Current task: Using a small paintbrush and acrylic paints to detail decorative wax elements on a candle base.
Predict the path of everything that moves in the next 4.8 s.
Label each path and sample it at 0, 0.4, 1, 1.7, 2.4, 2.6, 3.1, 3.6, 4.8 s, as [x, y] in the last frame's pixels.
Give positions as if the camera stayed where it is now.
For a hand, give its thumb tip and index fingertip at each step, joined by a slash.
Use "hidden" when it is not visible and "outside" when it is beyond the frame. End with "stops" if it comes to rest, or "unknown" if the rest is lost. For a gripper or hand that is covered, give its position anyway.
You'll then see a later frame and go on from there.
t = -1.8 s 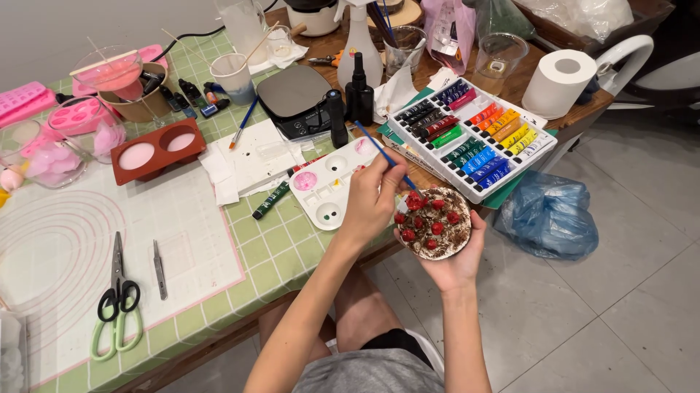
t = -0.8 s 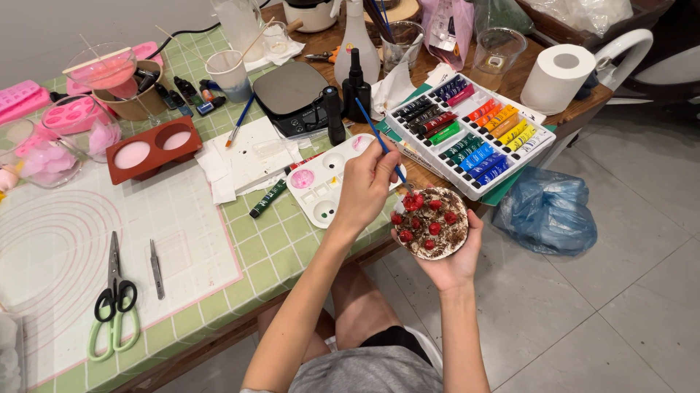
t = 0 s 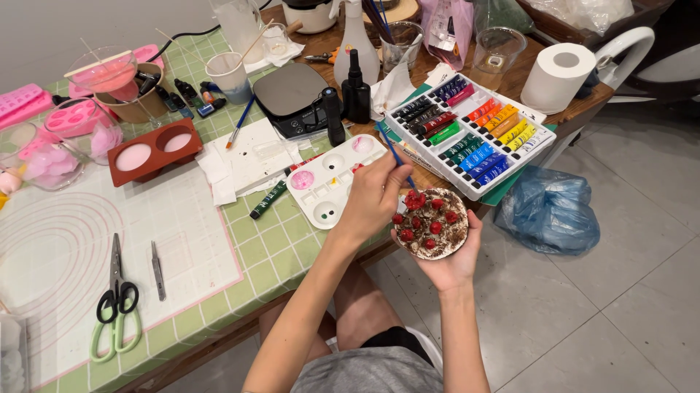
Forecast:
thin blue paintbrush with red-stained tip: [398, 162] [401, 163] [397, 163] [394, 159] [392, 180] [398, 187] [395, 181] [371, 167] [406, 209]
left hand: [405, 168]/[406, 166] [407, 173]/[408, 169] [396, 175]/[406, 173] [395, 164]/[404, 165] [406, 183]/[408, 180] [404, 194]/[407, 189] [405, 185]/[404, 183] [384, 172]/[390, 179] [402, 214]/[416, 204]

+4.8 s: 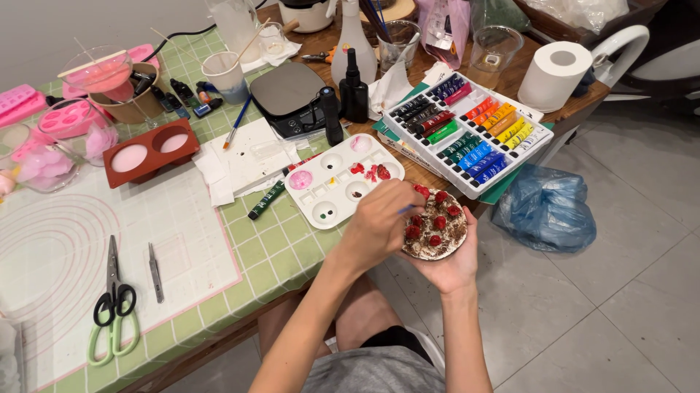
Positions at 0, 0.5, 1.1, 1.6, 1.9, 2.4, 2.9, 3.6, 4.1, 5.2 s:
round wooden candle base with red mushrooms: [434, 225] [434, 224] [435, 224] [429, 226] [427, 230] [427, 228] [426, 226] [427, 228] [429, 226] [385, 227]
thin blue paintbrush with red-stained tip: [406, 210] [398, 212] [403, 209] [389, 192] [365, 175] [371, 187] [371, 197] [357, 153] [353, 153] [324, 172]
left hand: [402, 214]/[416, 204] [408, 214]/[411, 209] [411, 207]/[416, 201] [403, 195]/[405, 195] [380, 178]/[387, 183] [386, 184]/[390, 187] [382, 197]/[384, 197] [369, 154]/[374, 168] [369, 157]/[374, 168] [337, 174]/[340, 180]
right hand: [464, 209]/[430, 195] [466, 209]/[425, 192] [468, 208]/[431, 192] [465, 210]/[428, 194] [462, 212]/[421, 194] [464, 212]/[425, 196] [465, 208]/[423, 191] [470, 221]/[426, 187] [472, 218]/[428, 184] [421, 212]/[383, 192]

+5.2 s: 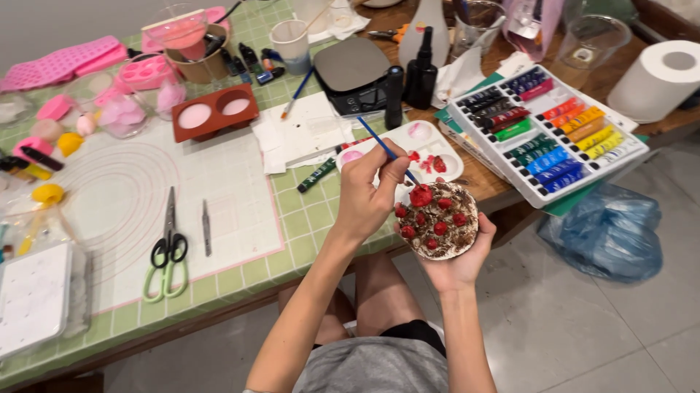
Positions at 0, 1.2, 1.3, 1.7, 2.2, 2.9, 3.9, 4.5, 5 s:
round wooden candle base with red mushrooms: [439, 221] [420, 215] [421, 215] [420, 216] [422, 216] [424, 220] stops
thin blue paintbrush with red-stained tip: [390, 154] [379, 161] [378, 161] [380, 159] [390, 156] [374, 164] [387, 156] [393, 154] [378, 162]
left hand: [404, 158]/[405, 165] [391, 172]/[387, 173] [392, 171]/[387, 172] [392, 167]/[387, 165] [402, 173]/[397, 171] [387, 165]/[393, 171] [397, 161]/[399, 164] [402, 163]/[406, 164] [389, 166]/[391, 171]
right hand: [481, 213]/[442, 185] [460, 205]/[426, 182] [460, 203]/[426, 181] [460, 205]/[425, 181] [460, 204]/[424, 182] [454, 198]/[408, 189] stops

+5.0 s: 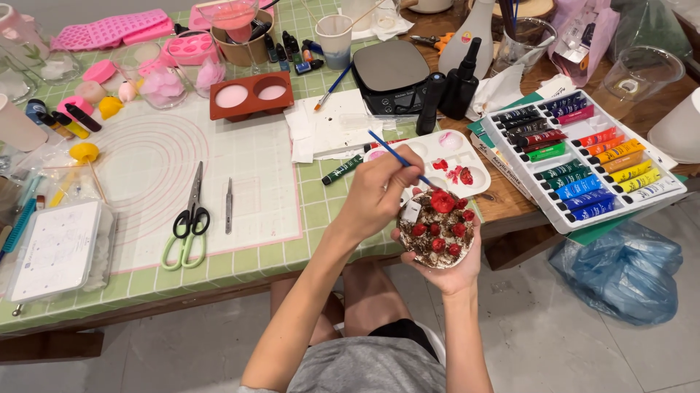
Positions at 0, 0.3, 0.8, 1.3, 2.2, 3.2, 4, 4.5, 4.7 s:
round wooden candle base with red mushrooms: [436, 229] [437, 229] [436, 229] [436, 226] [442, 218] [447, 221] [450, 223] [445, 231] [446, 232]
thin blue paintbrush with red-stained tip: [404, 162] [403, 164] [399, 165] [397, 168] [385, 192] [388, 178] [388, 163] [361, 151] [370, 151]
left hand: [415, 168]/[416, 172] [414, 169]/[417, 175] [413, 172]/[414, 177] [406, 172]/[407, 176] [401, 188]/[406, 191] [402, 173]/[411, 181] [396, 163]/[407, 167] [362, 146]/[375, 155] [374, 151]/[387, 161]
right hand: [472, 208]/[423, 195] [474, 206]/[424, 192] [473, 206]/[421, 192] [476, 204]/[423, 188] [489, 208]/[446, 183] [464, 210]/[424, 196] [469, 211]/[417, 194] [492, 209]/[429, 190] [495, 208]/[427, 188]

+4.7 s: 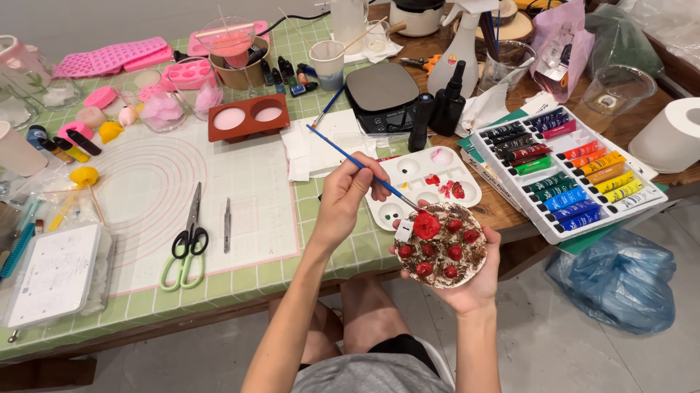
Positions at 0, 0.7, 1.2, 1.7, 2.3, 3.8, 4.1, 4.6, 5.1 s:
round wooden candle base with red mushrooms: [441, 246] [439, 245] [441, 235] [452, 218] [452, 222] [471, 210] [410, 174] [341, 173] [341, 202]
thin blue paintbrush with red-stained tip: [365, 169] [372, 153] [375, 146] [348, 162] [399, 186] [277, 190] [250, 196] [238, 211] [235, 208]
left hand: [369, 169]/[382, 179] [382, 159]/[388, 173] [379, 146]/[388, 154] [363, 164]/[373, 163] [401, 190]/[415, 186] [284, 185]/[293, 184] [238, 195]/[247, 193] [223, 206]/[237, 208] [220, 203]/[233, 204]
right hand: [486, 221]/[421, 203] [479, 219]/[421, 206] [483, 217]/[434, 196] [506, 219]/[457, 189] [503, 226]/[457, 199] [431, 229]/[527, 204] [417, 202]/[444, 155] [366, 148]/[314, 148] [376, 177]/[321, 170]

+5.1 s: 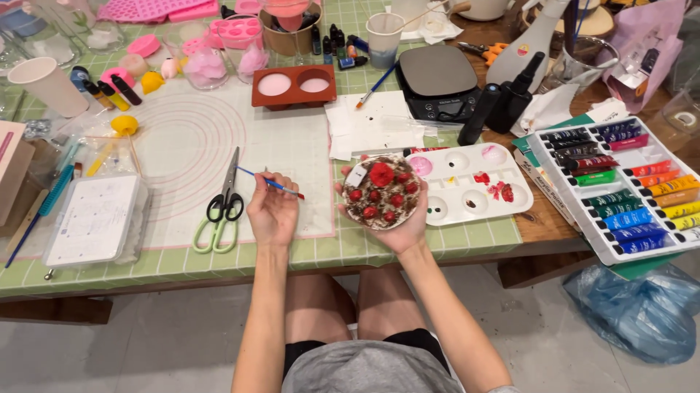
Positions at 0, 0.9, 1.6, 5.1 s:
round wooden candle base with red mushrooms: [381, 192] [362, 192] [364, 193] hidden
thin blue paintbrush with red-stained tip: [270, 182] [406, 199] [413, 194] [687, 95]
left hand: [255, 175]/[268, 178] [419, 202]/[419, 200] [430, 195]/[425, 195] [686, 106]/[683, 102]
right hand: [423, 172]/[365, 155] [396, 180]/[354, 167] [400, 183]/[358, 168] unknown

